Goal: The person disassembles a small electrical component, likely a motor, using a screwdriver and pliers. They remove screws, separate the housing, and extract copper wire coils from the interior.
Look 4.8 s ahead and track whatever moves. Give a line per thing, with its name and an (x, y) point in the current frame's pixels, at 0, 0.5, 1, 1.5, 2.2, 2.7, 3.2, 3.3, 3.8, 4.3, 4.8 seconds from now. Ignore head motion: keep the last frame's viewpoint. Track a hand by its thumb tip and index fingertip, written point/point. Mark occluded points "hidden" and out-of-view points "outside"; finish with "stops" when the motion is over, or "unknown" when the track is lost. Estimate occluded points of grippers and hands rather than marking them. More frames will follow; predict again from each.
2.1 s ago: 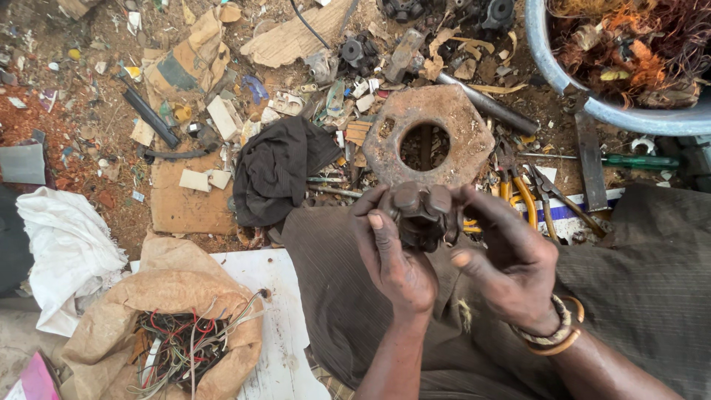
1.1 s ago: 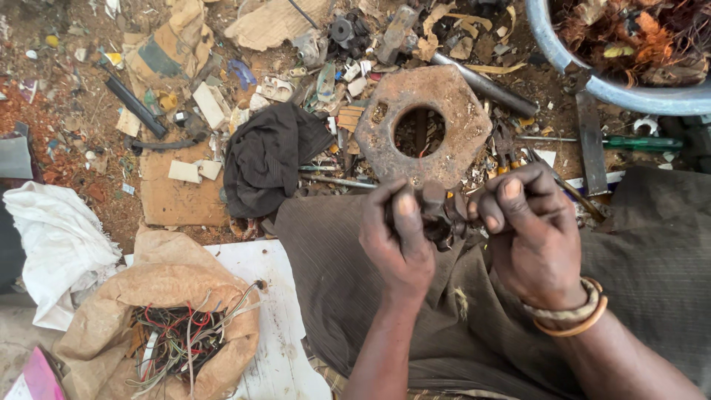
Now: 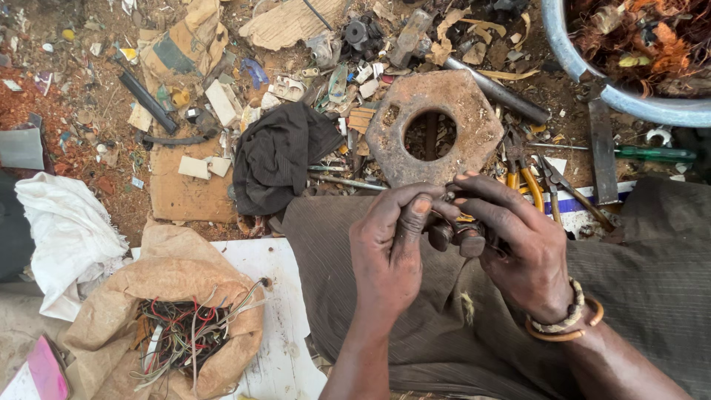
dark metal motor stator: (455, 226) (461, 225) (470, 220) (478, 226) (450, 222) (429, 219) (452, 227) (450, 226) (425, 217) (396, 228) (385, 241)
thin copper wire strand: hidden hidden hidden hidden hidden (448, 255) (449, 254) (448, 256) (460, 237) hidden hidden
left hand: (424, 203)/(440, 192) (443, 222)/(449, 209) (443, 274)/(456, 241) (447, 270)/(462, 233) (443, 224)/(429, 179) (408, 203)/(420, 182) (437, 201)/(451, 193) (435, 197)/(445, 190) (424, 193)/(404, 176) (381, 206)/(378, 199) (367, 218)/(379, 213)
right hand: (461, 232)/(463, 202) (458, 234)/(461, 205) (466, 237)/(471, 210) (474, 242)/(472, 210) (452, 262)/(470, 202) (478, 285)/(472, 273) (478, 244)/(481, 231) (480, 242)/(483, 231) (497, 245)/(497, 242) (489, 273)/(477, 237) (482, 255)/(452, 226)

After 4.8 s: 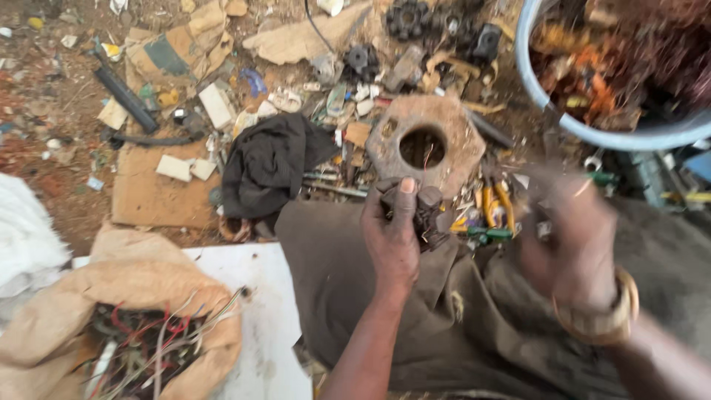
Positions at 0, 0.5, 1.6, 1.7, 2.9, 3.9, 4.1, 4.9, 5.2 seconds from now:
dark metal motor stator: (418, 211) (433, 186) (407, 190) (406, 189) (391, 181) (402, 157) (404, 158) (398, 160) (406, 167)
left hand: (406, 186)/(410, 189) (440, 162)/(438, 162) (395, 160)/(413, 169) (398, 154)/(415, 168) (383, 151)/(400, 163) (379, 136)/(392, 140) (387, 143)/(393, 144) (399, 145)/(389, 148) (393, 149)/(399, 152)
right hand: (517, 206)/(500, 176) (503, 208)/(480, 182) (465, 190)/(432, 190) (472, 203)/(433, 200) (470, 195)/(451, 193) (539, 111)/(543, 79) (440, 179)/(434, 153) (438, 179)/(430, 159) (445, 177)/(444, 163)

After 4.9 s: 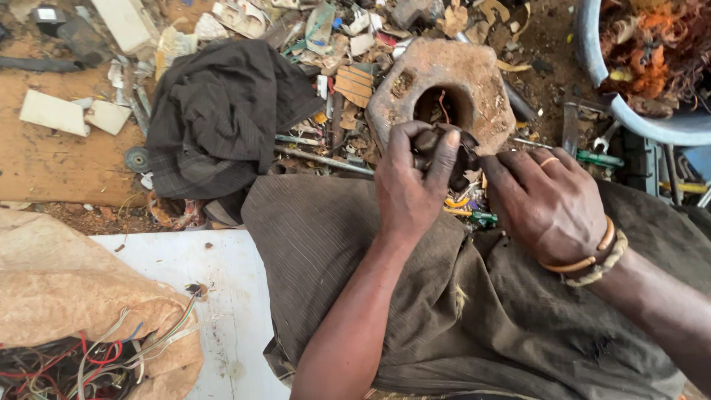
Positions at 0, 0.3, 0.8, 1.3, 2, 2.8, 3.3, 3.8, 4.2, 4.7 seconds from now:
dark metal motor stator: (447, 157) (453, 165) (437, 167) (431, 203) (470, 208) (481, 200) (476, 209) (479, 201) (473, 203) (482, 197)
thin copper wire strand: hidden hidden hidden hidden (481, 208) (487, 179) (494, 199) (495, 190) (486, 198) (475, 208)
left hand: (456, 139)/(430, 135) (444, 141)/(438, 139) (418, 130)/(438, 131) (421, 157)/(452, 172) (489, 246)/(495, 187) (490, 247)/(493, 168) (485, 259)/(487, 171) (489, 251)/(491, 165) (480, 239)/(489, 159) (475, 197)/(501, 171)
right hand: (495, 187)/(490, 159) (498, 181)/(499, 162) (499, 198)/(489, 168) (486, 247)/(460, 219) (511, 255)/(492, 225) (520, 243)/(505, 202) (499, 270)/(503, 229) (518, 224)/(508, 198) (510, 237)/(505, 222) (497, 229)/(495, 208)

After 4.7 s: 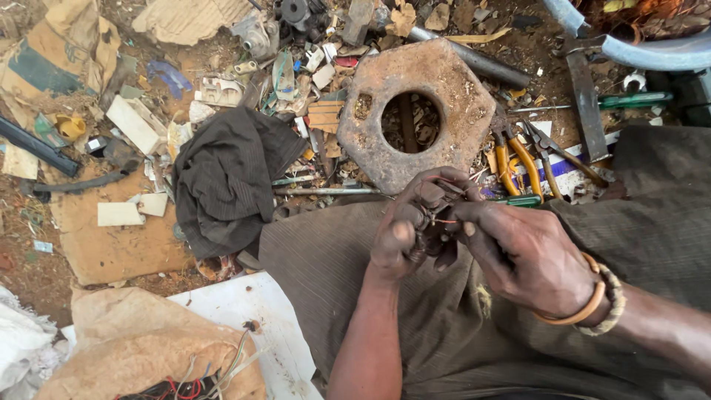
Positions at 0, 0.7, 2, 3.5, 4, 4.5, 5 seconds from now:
dark metal motor stator: (431, 218) (434, 221) (403, 215) (412, 216) (399, 215) (398, 225) (407, 220)
left hand: (406, 229)/(460, 177) (403, 205)/(457, 179) (355, 200)/(428, 172) (370, 209)/(444, 186) (357, 219)/(421, 170) (360, 234)/(427, 192) (385, 246)/(426, 190)
right hand: (476, 236)/(465, 216) (469, 257)/(449, 224) (593, 64)/(613, 21) (442, 290)/(420, 264) (457, 276)/(437, 250) (468, 266)/(430, 247) (459, 268)/(444, 263)

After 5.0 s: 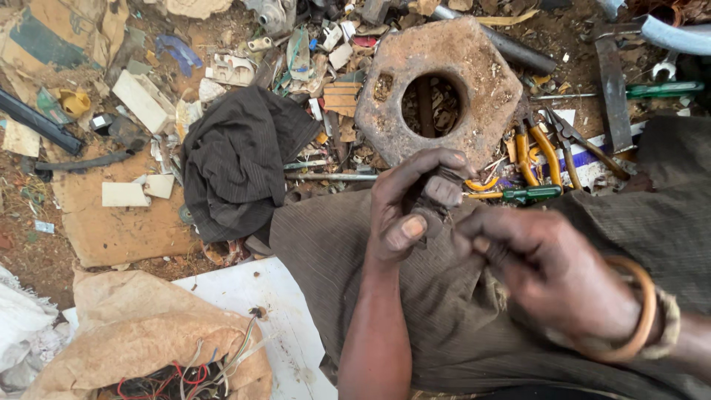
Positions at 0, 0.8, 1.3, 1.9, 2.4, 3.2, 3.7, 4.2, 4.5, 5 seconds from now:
dark metal motor stator: (437, 201) (450, 201) (425, 191) (419, 202) (441, 204) (467, 181) (516, 197) (550, 215) (558, 223) (549, 207)
left hand: (417, 227)/(455, 172) (460, 226)/(470, 164) (404, 197)/(448, 151) (356, 184)/(453, 168) (399, 230)/(457, 167) (504, 179)/(471, 129) (565, 210)/(520, 155) (613, 236)/(569, 160) (610, 247)/(584, 192) (609, 231)/(584, 192)
right hand: (486, 255)/(471, 249) (529, 243)/(499, 208) (594, 180)/(593, 153) (501, 199)/(504, 165) (515, 222)/(512, 210) (498, 224)/(499, 172) (573, 222)/(573, 169) (613, 226)/(652, 168) (620, 229)/(695, 168) (585, 206)/(583, 147)

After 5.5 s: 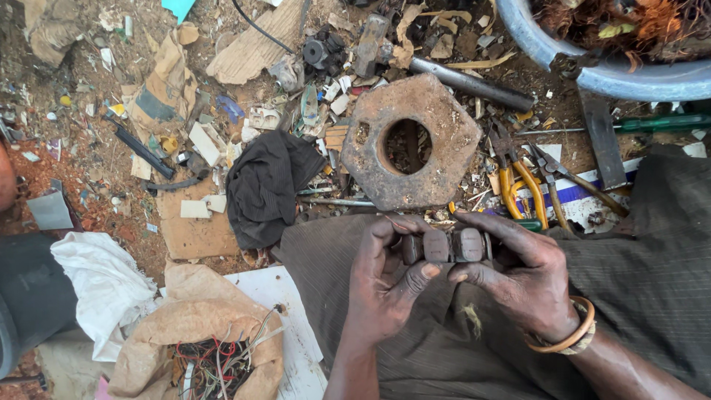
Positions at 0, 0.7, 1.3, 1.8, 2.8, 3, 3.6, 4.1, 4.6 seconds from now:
dark metal motor stator: (447, 247) (437, 205) (372, 210) (389, 209) (406, 192) (405, 192) (425, 188) (431, 183) (362, 167)
crumpled dark cloth rag: (267, 187) (267, 187) (259, 173) (298, 183) (262, 196) stops
screwdriver with green handle and yellow shaft: (520, 224) (520, 224) (520, 224) (520, 224) (525, 234) (637, 188) (533, 156) (542, 157) (495, 173)
left hand: (437, 268)/(412, 228) (421, 207)/(409, 185) (242, 231)/(238, 233) (285, 254)/(283, 242) (420, 200)/(397, 178) (425, 200)/(409, 179) (422, 211)/(405, 174) (426, 203)/(399, 158) (352, 167)/(367, 159)
right hand: (453, 275)/(464, 215) (447, 218)/(462, 182) (343, 222)/(333, 180) (270, 259)/(267, 215) (538, 242)/(529, 221) (613, 226)/(627, 198) (461, 216)/(461, 191) (463, 213)/(466, 187) (459, 226)/(474, 182)

